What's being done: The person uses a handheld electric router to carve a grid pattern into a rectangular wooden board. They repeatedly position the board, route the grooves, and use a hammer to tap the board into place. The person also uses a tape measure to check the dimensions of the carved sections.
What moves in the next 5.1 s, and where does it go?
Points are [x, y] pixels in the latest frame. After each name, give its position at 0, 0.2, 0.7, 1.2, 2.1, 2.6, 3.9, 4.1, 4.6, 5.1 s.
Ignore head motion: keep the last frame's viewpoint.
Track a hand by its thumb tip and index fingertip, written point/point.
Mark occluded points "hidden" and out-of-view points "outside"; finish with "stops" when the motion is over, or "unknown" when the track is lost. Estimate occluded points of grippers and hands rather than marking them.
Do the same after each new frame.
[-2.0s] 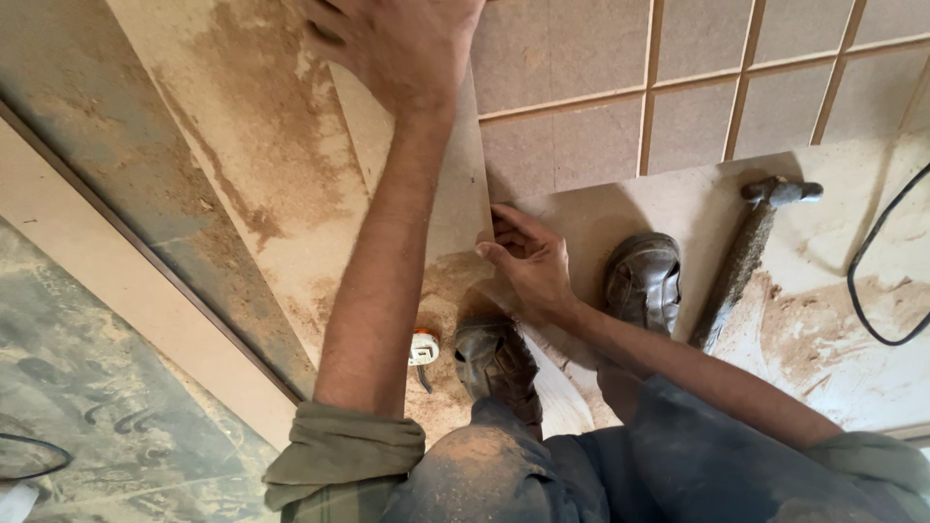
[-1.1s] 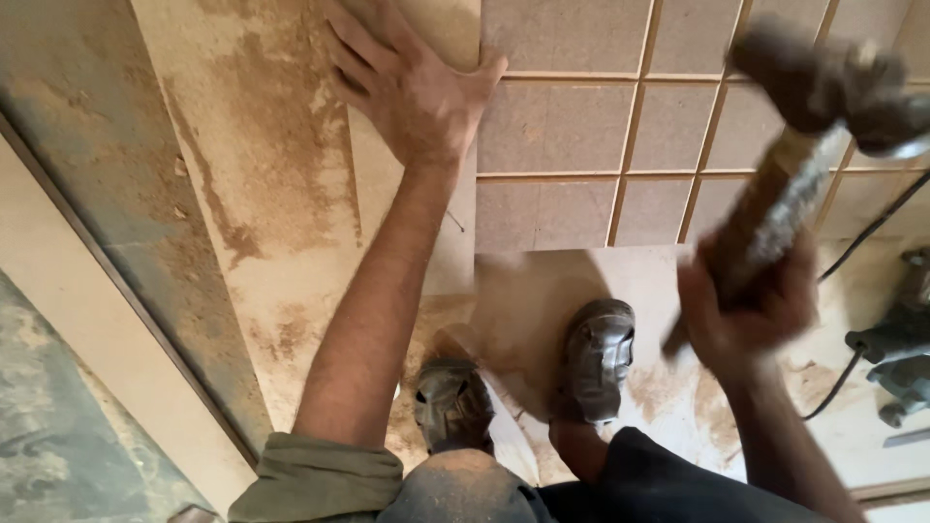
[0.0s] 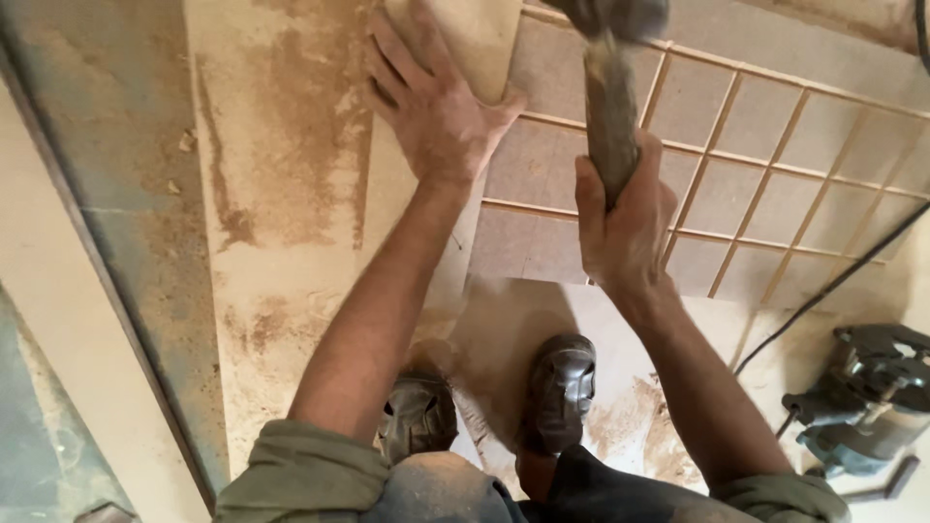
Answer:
ball-peen hammer: [610, 102] [592, 100] [637, 324] [574, 324] [523, 298] [595, 300] [655, 480] stops
blue electric router: [865, 404] [865, 404] [865, 404] [865, 404] [865, 404] [865, 404] [896, 412] [896, 407] [746, 326] [599, 337]
short plain wooden guide board: [436, 94] [438, 95] [429, 156] [425, 174] [431, 162] [436, 123] [415, 128] stops
left hand: [524, 95]/outside [526, 87]/outside [483, 228]/[377, 170] [472, 261]/[385, 201] [478, 257]/[387, 195] [479, 254]/[388, 188] [546, 415]/[562, 393] [519, 464]/[535, 453] [666, 405]/[607, 269] [516, 263]/[498, 275]
right hand: [578, 143]/[608, 112] [578, 138]/[609, 128] [615, 343]/[621, 337] [565, 351]/[585, 318] [540, 312]/[556, 292] [582, 315]/[599, 309] [810, 388]/[811, 393] [781, 413]/[786, 401] [674, 396]/[678, 354] [624, 320]/[622, 305]

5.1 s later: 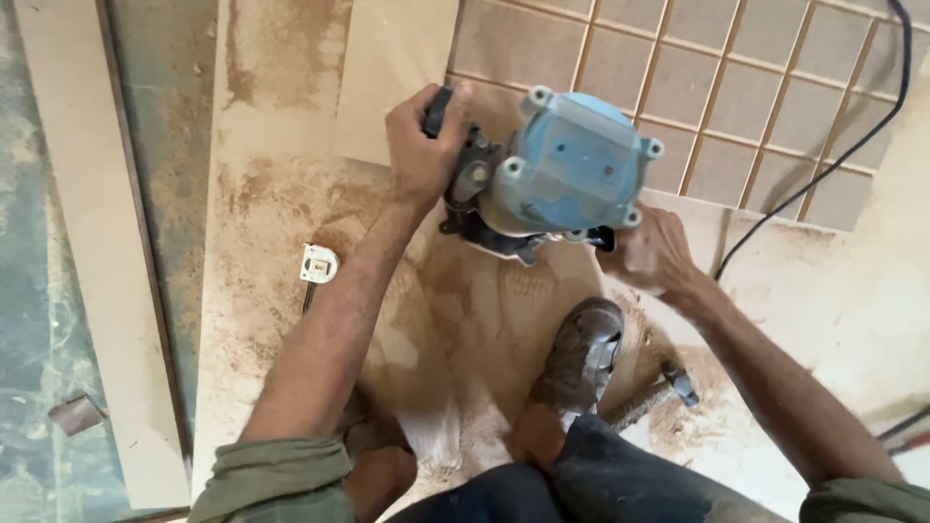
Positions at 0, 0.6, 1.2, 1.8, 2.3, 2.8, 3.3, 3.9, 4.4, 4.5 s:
blue electric router: [552, 177] [517, 172] [513, 160] [518, 125] [522, 101] [523, 86] [527, 69] [530, 49] [540, 23] [542, 15]
left hand: [468, 88]/[458, 121] [428, 99]/[425, 135] [436, 102]/[429, 133] [423, 102]/[424, 128] [429, 86]/[426, 119] [431, 82]/[426, 109] [433, 67]/[428, 95] [436, 49]/[435, 81] [438, 29]/[435, 65] [440, 20]/[436, 58]
right hand: [604, 235]/[600, 217] [571, 216]/[588, 196] [563, 190]/[580, 141] [568, 195]/[578, 174] [564, 182]/[578, 158] [568, 179]/[579, 137] [573, 162]/[582, 113] [582, 137]/[586, 92] [585, 124]/[589, 83] [588, 118]/[591, 76]

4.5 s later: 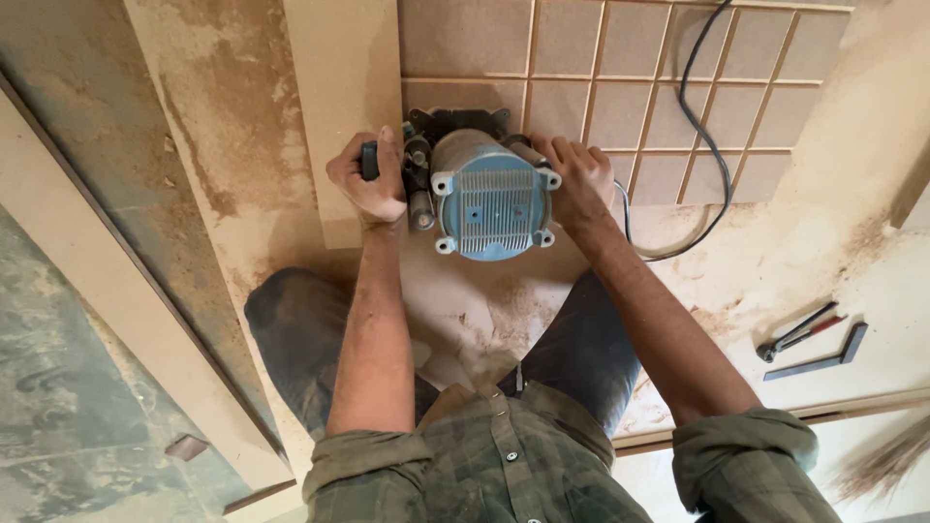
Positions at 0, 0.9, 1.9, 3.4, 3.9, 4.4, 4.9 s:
blue electric router: [480, 189] [484, 147] [484, 124] [487, 63] [485, 57] [486, 45] [486, 36]
left hand: [384, 124]/[389, 152] [384, 79]/[385, 111] [383, 48]/[384, 78] outside/[381, 12] outside/[380, 2] outside outside
right hand: [534, 167]/[530, 134] [534, 124]/[540, 98] [541, 107]/[544, 71] [551, 41]/outside [546, 41]/outside [552, 22]/outside [553, 15]/outside

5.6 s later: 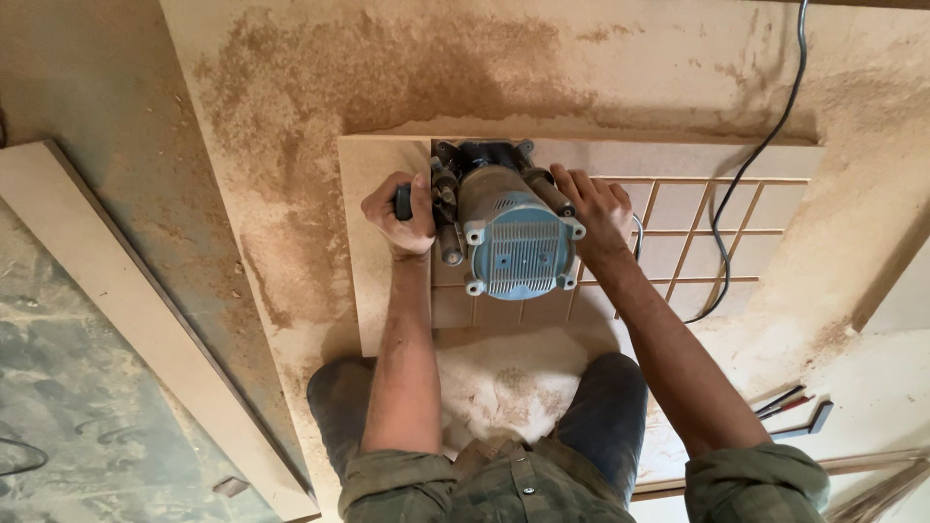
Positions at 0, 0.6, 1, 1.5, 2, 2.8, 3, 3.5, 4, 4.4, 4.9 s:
blue electric router: [504, 225] [508, 208] [506, 358] [489, 363] [491, 334] [497, 280] [498, 265] [502, 242] [504, 224] [504, 220] [507, 214]
left hand: [419, 173]/[417, 189] [427, 152]/[421, 173] [443, 322]/[443, 330] [426, 338]/[426, 343] [425, 302]/[426, 317] [425, 235]/[421, 250] [424, 217]/[419, 236] [420, 193]/[421, 210] [421, 171]/[420, 189] [422, 166]/[422, 183] [423, 160]/[421, 179]
right hand: [555, 199]/[546, 174] [532, 226]/[540, 165] [540, 357]/[540, 330] [527, 355]/[522, 327] [536, 322]/[532, 303] [543, 260]/[542, 238] [540, 245]/[546, 226] [546, 221]/[553, 199] [550, 203]/[557, 178] [548, 201]/[557, 171] [553, 193]/[559, 169]

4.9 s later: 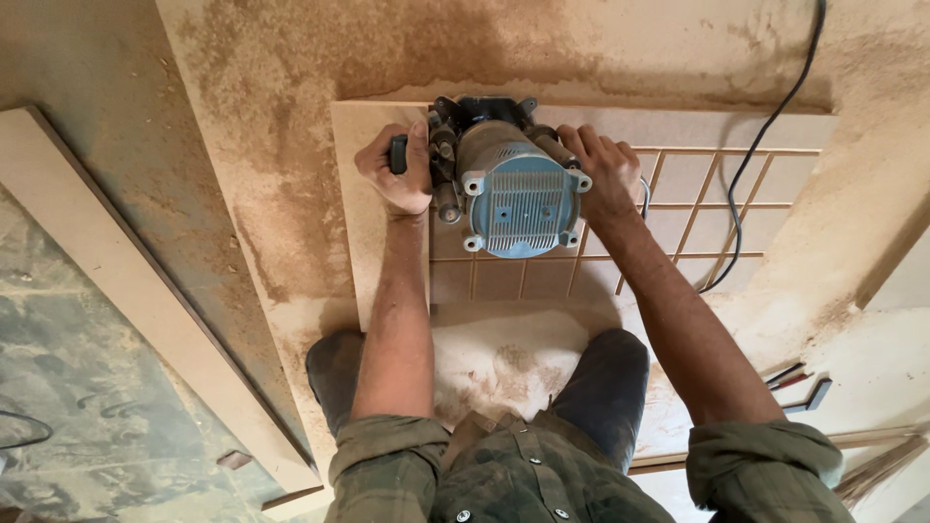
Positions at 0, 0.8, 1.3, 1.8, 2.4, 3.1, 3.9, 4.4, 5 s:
ball-peen hammer: hidden hidden hidden hidden hidden hidden [598, 452] [668, 403] [549, 219]
blue electric router: [506, 182] [504, 175] [521, 208] [720, 331] [722, 417] [714, 402] stops
short plain wooden guide board: [371, 208] [371, 208] [371, 208] [371, 208] [381, 193] [389, 203] [396, 172] [401, 98] [407, 131]
left hand: [417, 121]/[415, 143] [417, 111]/[418, 130] [450, 123]/[440, 148] [526, 299]/[489, 263] [408, 288]/[349, 269] [411, 295]/[365, 290] [338, 255]/[321, 215] [479, 150]/[382, 55] [454, 169]/[391, 87]
right hand: [554, 159]/[560, 133] [552, 152]/[556, 128] [557, 217]/[580, 161] [654, 376]/[676, 348] [693, 396]/[696, 377] [594, 391]/[588, 384] [589, 426]/[586, 421] [647, 406]/[660, 380] [542, 245]/[565, 213]

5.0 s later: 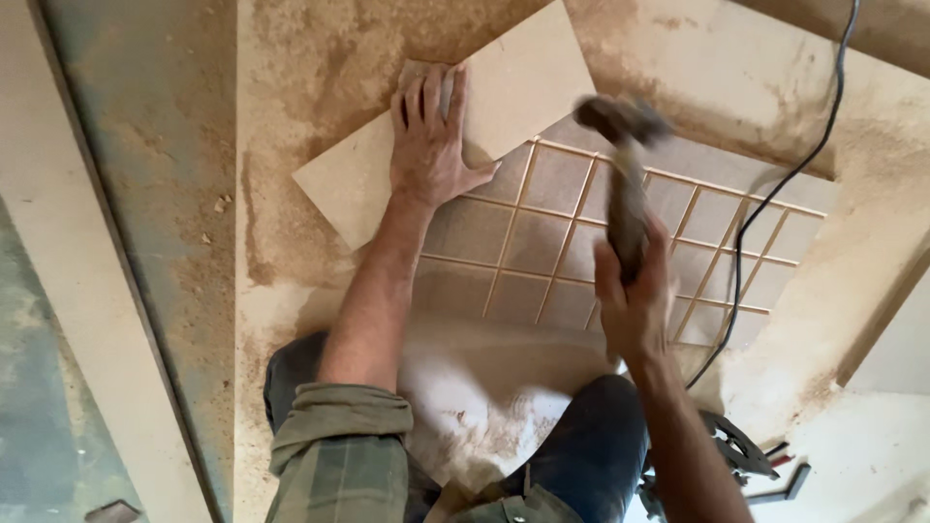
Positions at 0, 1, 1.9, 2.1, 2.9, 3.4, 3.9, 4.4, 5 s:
ball-peen hammer: [626, 203] [574, 121] [446, 190] [448, 172] [430, 186] [618, 279] [667, 292] stops
short plain wooden guide board: [450, 125] [449, 130] [462, 110] [467, 116] [466, 113] [458, 125] [486, 75] [588, 65] [556, 88]
left hand: [491, 171]/[457, 65] [495, 180]/[462, 72] [347, 152]/[308, 164] [356, 156]/[314, 171] [354, 158]/[313, 168] [397, 168]/[287, 151] [437, 178]/[381, 96] [513, 99]/[525, 11] [485, 99]/[487, 49]
right hand: [603, 241]/[633, 208] [553, 138]/[577, 123] [451, 232]/[465, 201] [457, 213]/[476, 186] [430, 217]/[450, 191] [595, 269]/[626, 281] [648, 238]/[676, 217] [601, 257]/[631, 232] [579, 256]/[601, 251]

